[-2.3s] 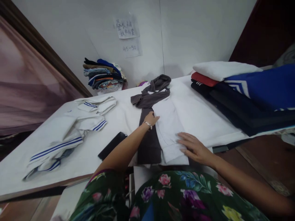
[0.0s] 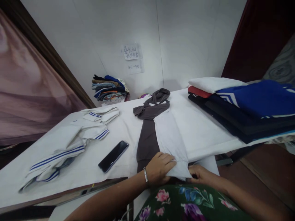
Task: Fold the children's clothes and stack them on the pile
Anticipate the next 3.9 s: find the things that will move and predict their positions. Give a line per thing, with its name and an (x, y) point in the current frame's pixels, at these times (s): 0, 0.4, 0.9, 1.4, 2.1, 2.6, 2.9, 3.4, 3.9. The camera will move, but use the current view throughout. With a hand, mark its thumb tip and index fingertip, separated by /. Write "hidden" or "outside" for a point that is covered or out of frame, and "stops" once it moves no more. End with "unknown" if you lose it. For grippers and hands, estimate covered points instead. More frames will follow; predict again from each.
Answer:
gray and white hoodie: (158, 131) (158, 129) (155, 129) (155, 125) (158, 128) (159, 129) (159, 129) (159, 131) (156, 127)
left hand: (172, 178)/(178, 164) (166, 148)/(167, 143) (141, 115)/(137, 112) (133, 101)/(134, 101) (159, 154)/(169, 150) (170, 173)/(175, 165) (163, 150)/(167, 144) (145, 134)/(137, 131) (141, 145)/(148, 144)

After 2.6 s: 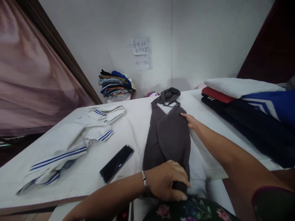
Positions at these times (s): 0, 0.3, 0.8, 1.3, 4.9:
gray and white hoodie: (169, 136) (169, 136) (169, 137) (168, 135) (178, 128)
left hand: (188, 204)/(194, 192) (178, 169)/(183, 161) (152, 140)/(144, 134) (150, 158)/(157, 155) (135, 155)/(138, 145)
right hand: (180, 115)/(178, 116) (183, 125)/(182, 120) (188, 142)/(186, 138) (185, 151)/(179, 148) (206, 149)/(201, 136)

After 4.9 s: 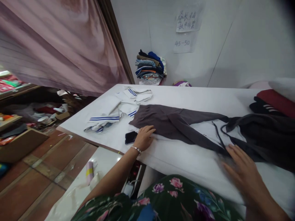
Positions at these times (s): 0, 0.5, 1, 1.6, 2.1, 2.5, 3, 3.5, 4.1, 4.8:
gray and white hoodie: (203, 130) (201, 134) (199, 136) (201, 136) (200, 134) (197, 136) (199, 137) (196, 138) (195, 137) (196, 134)
left hand: (152, 137)/(157, 130) (156, 135)/(162, 129) (154, 137)/(161, 128) (146, 110)/(143, 110) (145, 107)/(145, 107) (152, 106)/(150, 102) (155, 105)/(154, 104) (158, 104)/(153, 104) (157, 103)/(152, 104) (142, 111)/(139, 116)

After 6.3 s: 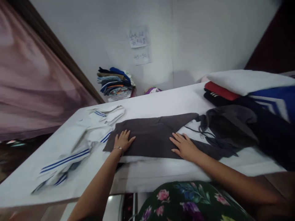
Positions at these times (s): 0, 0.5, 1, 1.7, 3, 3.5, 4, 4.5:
left hand: (134, 137)/(130, 131) (159, 142)/(156, 132) (174, 140)/(175, 133) (174, 154)/(179, 147) (163, 149)/(173, 142) (162, 152)/(171, 144) (161, 151)/(170, 143) (166, 148)/(167, 140)
right hand: (173, 149)/(170, 138) (205, 150)/(202, 140) (217, 138)/(210, 134) (219, 157)/(213, 148) (214, 147)/(204, 141) (215, 146)/(206, 139) (215, 148)/(208, 143) (214, 150)/(207, 143)

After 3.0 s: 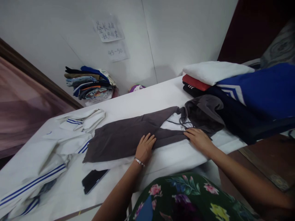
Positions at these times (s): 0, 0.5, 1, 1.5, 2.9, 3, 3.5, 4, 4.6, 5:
left hand: (147, 148)/(156, 139) (147, 151)/(155, 142) (146, 151)/(154, 141) (149, 147)/(150, 138) (153, 121)/(153, 117) (151, 117)/(151, 114) (149, 116)/(150, 115) (153, 118)/(149, 120) (153, 118)/(149, 118) (156, 118)/(153, 118)
right hand: (192, 137)/(184, 133) (193, 136)/(186, 131) (194, 138)/(188, 134) (193, 140)/(187, 134) (180, 132)/(175, 124) (178, 118)/(174, 113) (171, 109)/(169, 106) (171, 115)/(173, 114) (170, 112)/(172, 112) (176, 111)/(173, 106)

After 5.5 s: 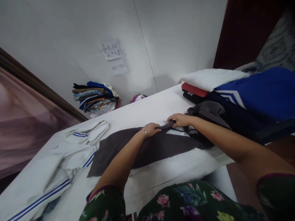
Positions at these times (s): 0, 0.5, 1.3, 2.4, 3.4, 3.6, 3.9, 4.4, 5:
gray and white hoodie: (158, 142) (159, 141) (157, 141) (162, 139) (166, 137) (164, 139) (156, 142) (155, 141) (150, 141)
left hand: (160, 130)/(161, 131) (152, 125)/(150, 128) (156, 132)/(154, 126) (145, 132)/(145, 128) (102, 160)/(98, 159) (117, 151)/(114, 146) (138, 150)/(135, 142) (137, 150)/(134, 142) (136, 146)/(136, 141)
right hand: (174, 127)/(167, 123) (168, 121)/(173, 120) (168, 126)/(166, 120) (167, 145)/(165, 135) (170, 157)/(165, 147) (171, 157)/(166, 149) (202, 139)/(195, 132) (211, 121)/(221, 109) (155, 164)/(143, 150)

